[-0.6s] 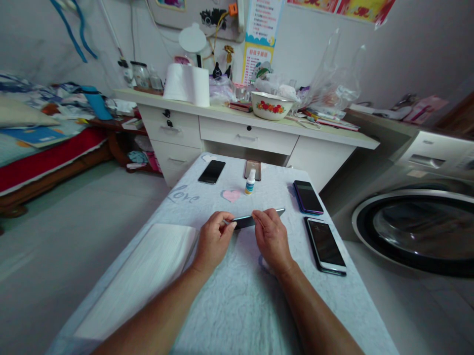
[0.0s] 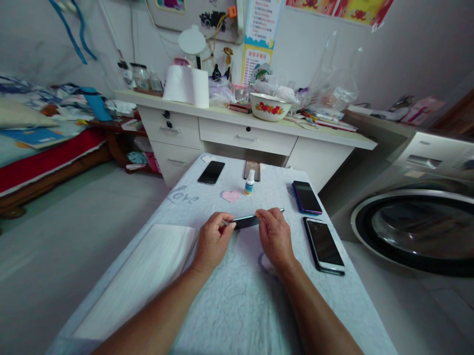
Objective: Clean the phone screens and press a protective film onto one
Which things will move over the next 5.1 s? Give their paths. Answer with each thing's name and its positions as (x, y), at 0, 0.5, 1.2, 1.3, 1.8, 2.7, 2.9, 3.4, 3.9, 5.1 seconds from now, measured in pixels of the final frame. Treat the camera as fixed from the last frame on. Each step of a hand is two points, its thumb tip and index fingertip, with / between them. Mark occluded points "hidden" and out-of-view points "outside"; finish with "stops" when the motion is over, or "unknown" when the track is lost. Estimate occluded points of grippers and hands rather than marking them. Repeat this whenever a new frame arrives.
right hand: (262, 218)/(254, 212) (262, 217)/(254, 213) (270, 214)/(263, 211) (268, 215)/(260, 211) (255, 220)/(247, 214) (260, 217)/(253, 211) (257, 218)/(250, 212) (254, 220)/(246, 213) (248, 221)/(241, 214) (259, 216)/(252, 210)

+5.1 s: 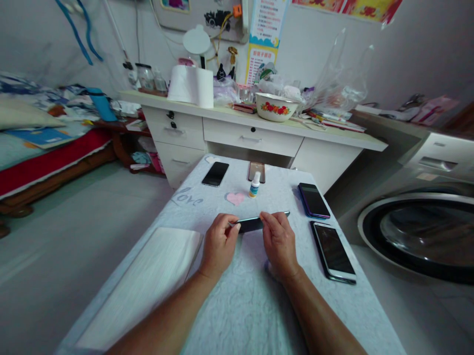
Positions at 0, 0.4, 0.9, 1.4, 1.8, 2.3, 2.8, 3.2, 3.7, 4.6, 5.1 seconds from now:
light blue smartphone: (258, 222) (259, 222) (258, 224) (264, 220) (272, 217) (272, 217) (269, 216) (266, 214) (267, 215) (269, 215) (263, 213)
left hand: (237, 225)/(239, 223) (237, 226)/(239, 224) (238, 229)/(242, 232) (241, 220)/(244, 222) (251, 216)/(253, 214) (252, 215)/(253, 213) (248, 213)/(249, 211) (244, 211)/(246, 208) (243, 216)/(246, 213) (247, 213)/(250, 210) (240, 208)/(243, 205)
right hand: (266, 221)/(259, 214) (266, 222)/(258, 214) (267, 223)/(259, 216) (271, 219)/(264, 212) (277, 216)/(271, 210) (273, 216)/(267, 209) (277, 213)/(270, 208) (270, 213)/(263, 206) (260, 217)/(251, 207) (266, 215)/(257, 208) (271, 211)/(264, 204)

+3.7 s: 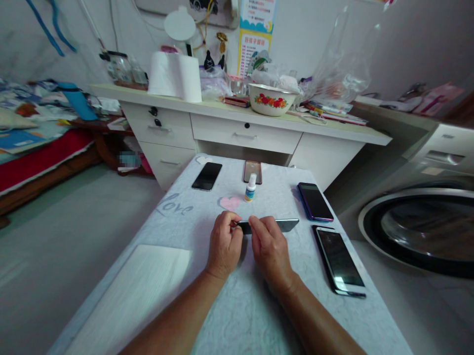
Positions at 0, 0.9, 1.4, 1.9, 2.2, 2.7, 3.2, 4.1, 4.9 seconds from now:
left hand: (237, 227)/(240, 223) (242, 224)/(245, 220) (234, 218)/(237, 214) (235, 220)/(238, 215) (235, 222)/(239, 217) (235, 224)/(239, 219) stops
right hand: (256, 229)/(246, 217) (264, 226)/(253, 217) (270, 220)/(260, 212) (276, 220)/(268, 212) (276, 220)/(268, 213) (276, 222)/(268, 216) (259, 225)/(249, 219) (257, 224)/(248, 219) (269, 222)/(260, 217)

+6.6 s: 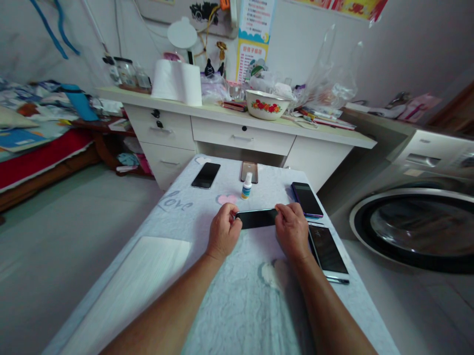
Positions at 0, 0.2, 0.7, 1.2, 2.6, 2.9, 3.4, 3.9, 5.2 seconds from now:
left hand: (237, 219)/(238, 216) (237, 219)/(238, 215) (236, 218)/(237, 213) (234, 217)/(235, 212) (231, 213)/(233, 210) (231, 214)/(232, 211) (231, 215)/(233, 211) (232, 216)/(233, 213) (235, 236)/(239, 232)
right hand: (280, 212)/(274, 207) (284, 210)/(278, 206) (289, 210)/(283, 205) (288, 213)/(281, 213) (283, 217)/(276, 219) (282, 216)/(276, 217) (284, 207)/(280, 204) (283, 216)/(276, 216) (287, 214)/(281, 211)

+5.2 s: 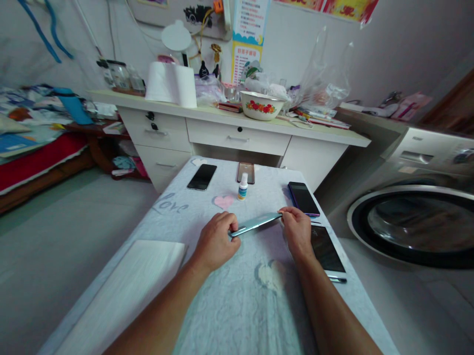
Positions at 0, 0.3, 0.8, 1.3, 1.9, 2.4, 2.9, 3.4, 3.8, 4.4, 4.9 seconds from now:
light blue smartphone: (255, 224) (254, 226) (252, 230) (250, 230) (249, 230) stops
left hand: (230, 237)/(234, 233) (230, 245)/(237, 238) (227, 247)/(239, 235) (242, 245)/(242, 218) (241, 245)/(242, 218) (241, 246)/(243, 221) (238, 238)/(242, 219) (223, 219)/(231, 212) stops
right hand: (283, 213)/(277, 211) (281, 217)/(275, 218) (277, 220)/(272, 223) (268, 217)/(263, 218) (257, 225)/(253, 229) (250, 235)/(244, 235) (260, 226)/(256, 225) (254, 225)/(252, 230) (245, 229)/(242, 231) (255, 223)/(251, 223) (246, 225)/(241, 225)

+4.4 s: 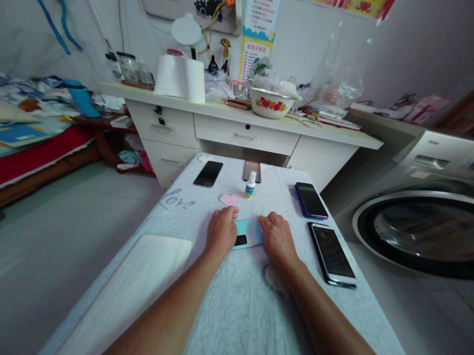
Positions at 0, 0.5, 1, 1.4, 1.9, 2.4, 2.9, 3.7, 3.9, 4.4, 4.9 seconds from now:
right hand: (262, 223)/(258, 223) (254, 225)/(248, 224) (274, 222)/(267, 220) (275, 220)/(271, 220) (279, 221)/(274, 219) (266, 231)/(259, 230) (256, 228)/(251, 230) (258, 231)/(253, 233) (259, 237)/(253, 239) (255, 231)/(249, 234) (255, 234)/(250, 237)

